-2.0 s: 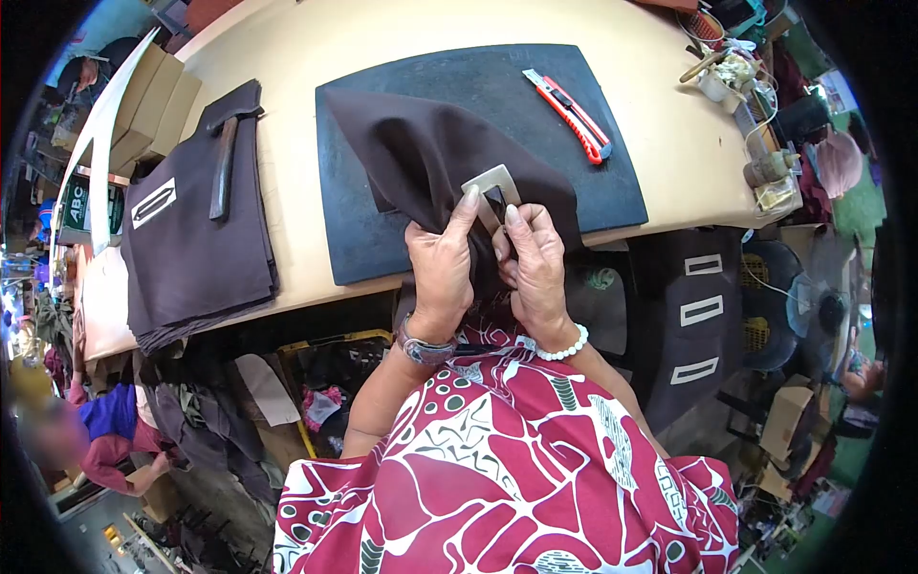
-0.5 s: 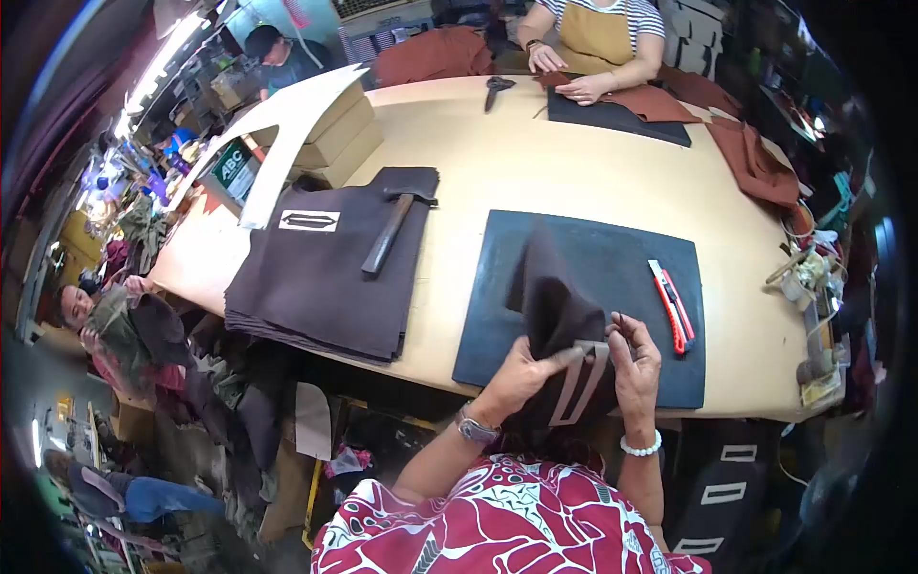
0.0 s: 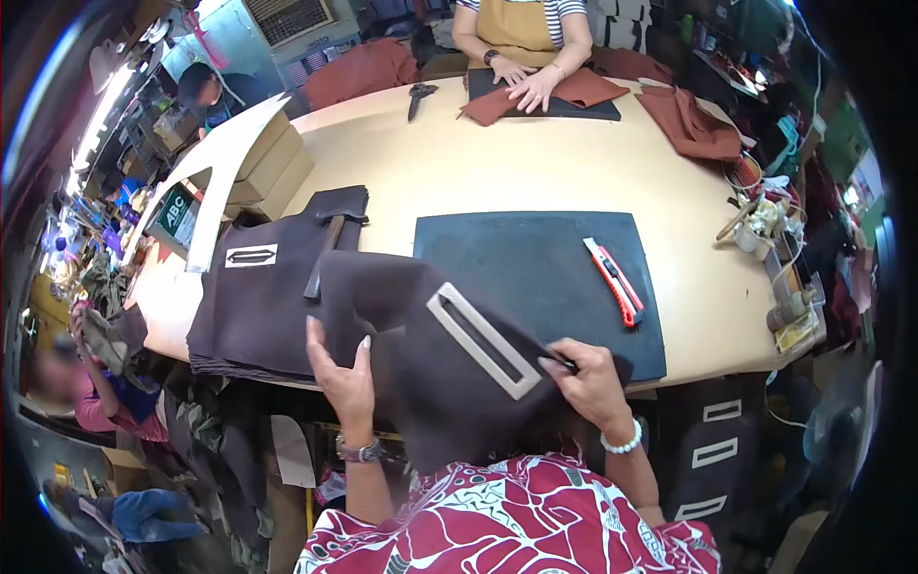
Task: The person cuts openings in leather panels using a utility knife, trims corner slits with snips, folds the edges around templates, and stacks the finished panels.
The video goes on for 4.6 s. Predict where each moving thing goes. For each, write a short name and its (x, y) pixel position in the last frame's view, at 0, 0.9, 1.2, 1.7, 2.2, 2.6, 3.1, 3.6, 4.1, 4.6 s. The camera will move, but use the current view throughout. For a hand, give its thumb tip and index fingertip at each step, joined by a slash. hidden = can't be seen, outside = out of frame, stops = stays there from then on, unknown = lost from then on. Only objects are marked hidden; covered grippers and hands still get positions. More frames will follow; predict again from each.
dark brown leather panel with slit opening: (445, 352) (287, 320) (489, 333) (494, 332) (468, 335) (471, 336) (503, 310) (483, 311) (473, 321) (467, 313)
black thread snips: (559, 359) (606, 354) (562, 335) (583, 246) (584, 270) (602, 244) (625, 207) (512, 312) (511, 346) (511, 347)
left hand: (365, 340)/(317, 320) (260, 295)/(269, 282) (529, 278)/(538, 265) (504, 286)/(517, 266) (456, 274)/(472, 248) (466, 284)/(486, 251) (468, 320)/(479, 308) (472, 290)/(472, 284) (477, 312)/(473, 298) (479, 315)/(477, 302)
right hand: (546, 362)/(547, 354) (618, 343)/(595, 331) (569, 344)/(559, 324) (577, 255)/(598, 197) (569, 272)/(558, 260) (532, 260)/(518, 264) (603, 204)/(586, 192) (523, 286)/(500, 280) (518, 333)/(514, 338) (517, 330)/(514, 334)

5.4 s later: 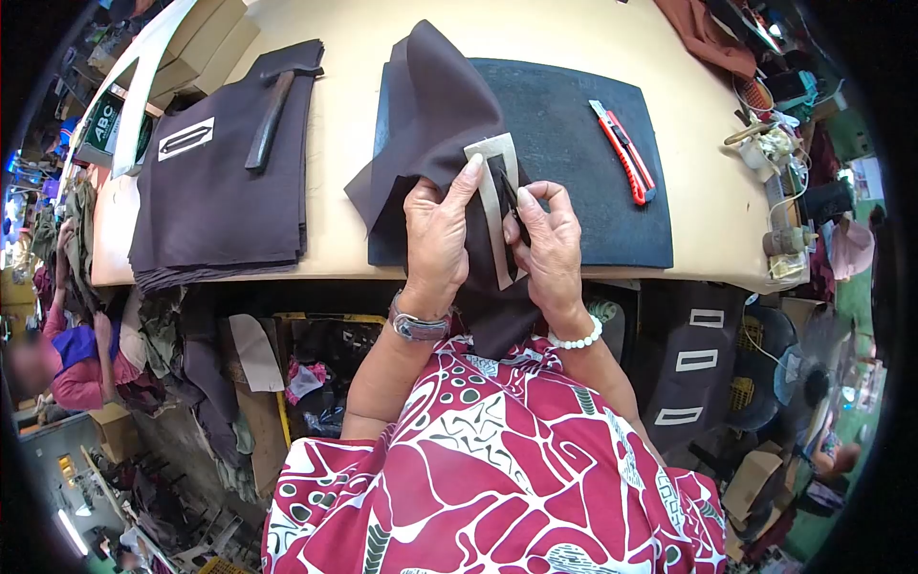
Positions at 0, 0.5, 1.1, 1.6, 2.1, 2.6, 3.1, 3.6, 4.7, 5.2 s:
dark brown leather panel with slit opening: (456, 158) (463, 162) (464, 164) (451, 149) (460, 161) (475, 160) (482, 162) (483, 161) (470, 144) (478, 169)
black thread snips: (515, 205) (529, 206) (521, 201) (528, 221) (537, 225) (546, 220) (551, 219) (553, 220) (616, 211) (616, 211)
left hand: (475, 163)/(473, 150) (490, 170)/(493, 165) (493, 171)/(496, 167) (494, 174)/(500, 174) (513, 183)/(514, 182) (520, 184)/(520, 175) (525, 181)/(528, 173) (532, 188)/(536, 180) (509, 194)/(510, 189) (505, 190)/(510, 186)
right hand: (526, 191)/(523, 196) (536, 184)/(535, 183) (532, 192)/(534, 193) (550, 207)/(538, 212) (560, 206)/(551, 209) (565, 208)/(564, 207) (566, 212)/(570, 209) (565, 212)/(566, 211) (536, 190)/(537, 182) (518, 159)/(521, 162)

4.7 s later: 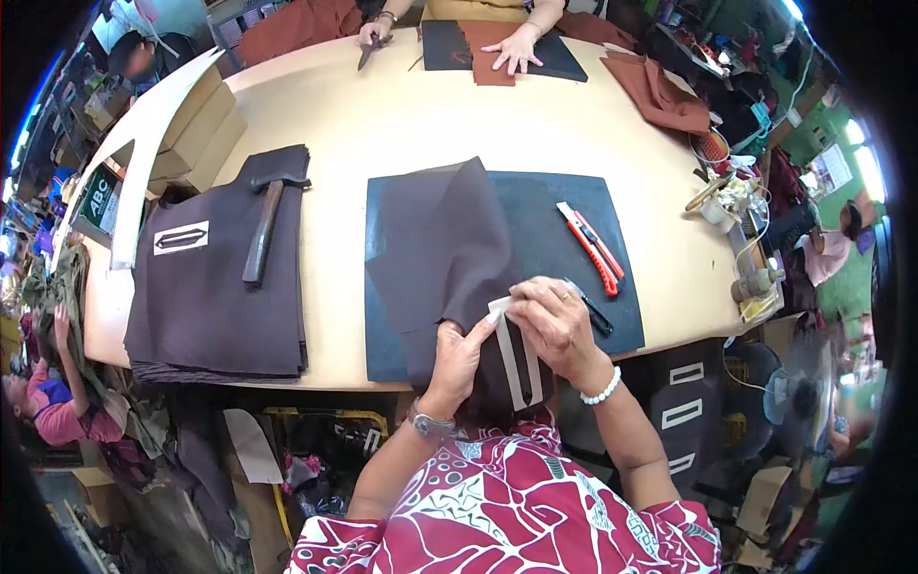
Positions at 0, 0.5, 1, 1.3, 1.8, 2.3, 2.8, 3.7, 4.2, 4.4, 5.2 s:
dark brown leather panel with slit opening: (456, 273) (464, 293) (451, 295) (443, 331) (453, 358) (455, 353) (451, 352) (430, 360) (428, 310) (403, 230) (490, 277)
left hand: (493, 315)/(493, 308) (489, 311)/(493, 305) (459, 283)/(458, 272) (468, 358)/(473, 350) (489, 344)/(491, 333) (473, 347)/(480, 340) (463, 349)/(462, 341) (419, 348)/(411, 334) (442, 325)/(413, 301) (454, 275)/(443, 242) (486, 318)/(478, 303)
right hand: (516, 312)/(517, 306) (499, 282)/(502, 283) (507, 347)/(513, 315) (526, 330)/(519, 302) (523, 343)/(520, 315) (538, 345)/(541, 324) (494, 335)/(504, 296) (430, 339)/(437, 290) (392, 195)/(389, 186) (535, 180)/(537, 161) (522, 307)/(518, 288)

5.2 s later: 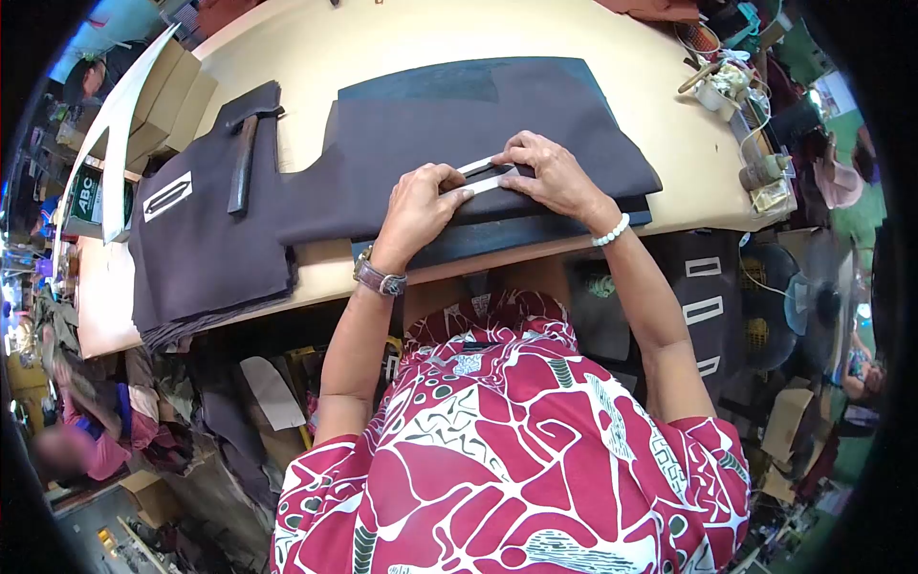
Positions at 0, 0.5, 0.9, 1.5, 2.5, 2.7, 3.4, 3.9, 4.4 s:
dark brown leather panel with slit opening: (466, 151) (469, 152) (457, 150) (468, 149) (444, 156) (413, 158) (243, 71) (285, 40) (232, 163)
left hand: (467, 192)/(458, 180) (457, 196)/(455, 182) (455, 198)/(457, 187) (411, 224)/(406, 215) (350, 117)/(336, 117) (279, 125)/(279, 113) (106, 113)/(112, 119) (176, 134)/(175, 116) (154, 251)/(148, 239)
right hand: (506, 179)/(498, 159) (508, 184)/(495, 162) (488, 173)/(487, 146) (420, 207)/(416, 171) (393, 97)/(401, 68) (363, 121)/(359, 103) outside outside (336, 117)/(329, 107)

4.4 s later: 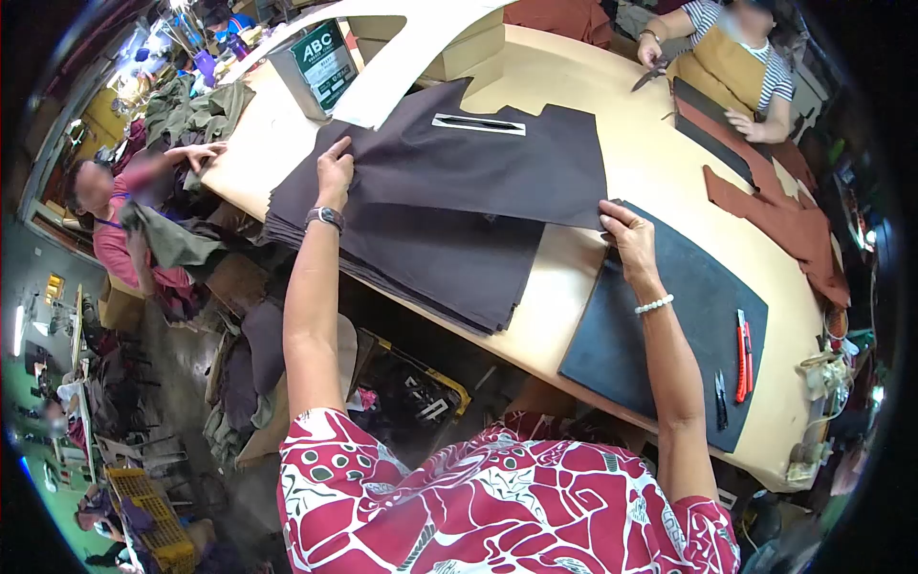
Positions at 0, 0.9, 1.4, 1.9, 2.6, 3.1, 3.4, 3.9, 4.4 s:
dark brown leather panel with slit opening: (473, 161) (425, 201) (432, 194) (429, 199) stops
hammer: (504, 180) (504, 180) (504, 180) (504, 180) (504, 180) (504, 180) (552, 166) (547, 161) (513, 190)
left hand: (349, 163)/(349, 146) (348, 137)/(304, 107) (371, 103)/(368, 75) (394, 128)/(344, 106) (451, 151)/(402, 126) (459, 143)/(445, 124) (473, 143)/(445, 122) (481, 149)/(446, 122) (479, 152)/(445, 123)
right hand: (602, 220)/(599, 204) (501, 285)/(499, 274) (499, 285)/(496, 273) (497, 285)/(496, 273) (497, 291)/(494, 284) (546, 215)/(550, 189) (525, 186)/(546, 169) (539, 171)/(562, 156) (502, 180)/(523, 162)

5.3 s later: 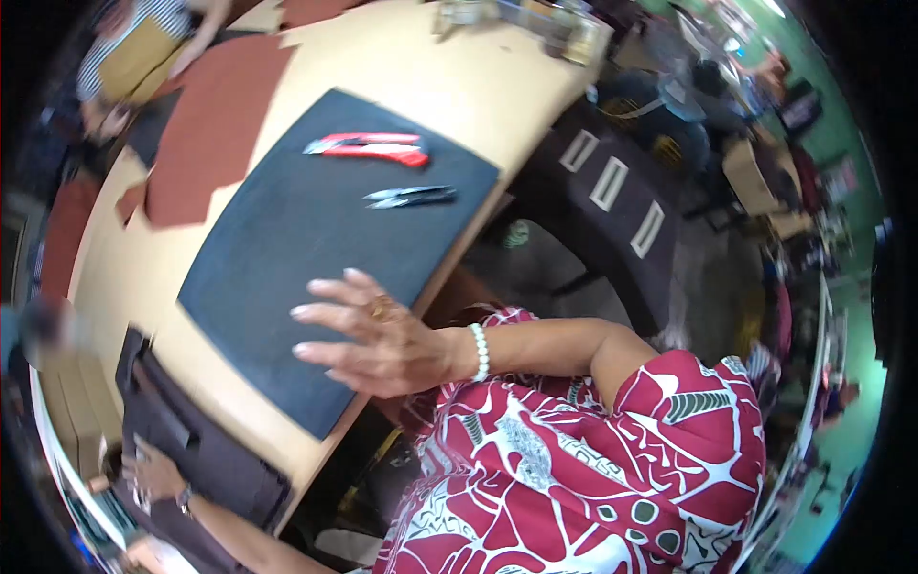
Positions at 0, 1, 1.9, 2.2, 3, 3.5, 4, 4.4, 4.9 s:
dark brown leather panel with rectangular template: (643, 237) (637, 247) (420, 381) (308, 404) (265, 389) (276, 375) (273, 350) stops
black thread snips: (412, 197) (412, 197) (412, 197) (412, 197) (425, 184) (434, 176) (311, 386) (411, 209) (409, 200)
red utility knife: (370, 146) (370, 146) (370, 146) (370, 146) (370, 146) (370, 146) (370, 146) (370, 146) (330, 171)
left hand: (135, 438)/(127, 459) (331, 286)/(289, 271) (362, 380)/(363, 361) (207, 401)/(195, 379) (373, 319)/(317, 293) (397, 295)/(355, 265) (432, 281)/(411, 237) (381, 315)/(349, 294) (308, 331)/(232, 338)
right hand: (338, 367)/(308, 347) (630, 258)/(634, 247) (445, 378)/(396, 356) (437, 360)/(426, 338) (371, 213)/(377, 202) (435, 177)/(438, 176) (334, 374)/(313, 364) (433, 207)/(428, 199) (338, 166)/(357, 154)

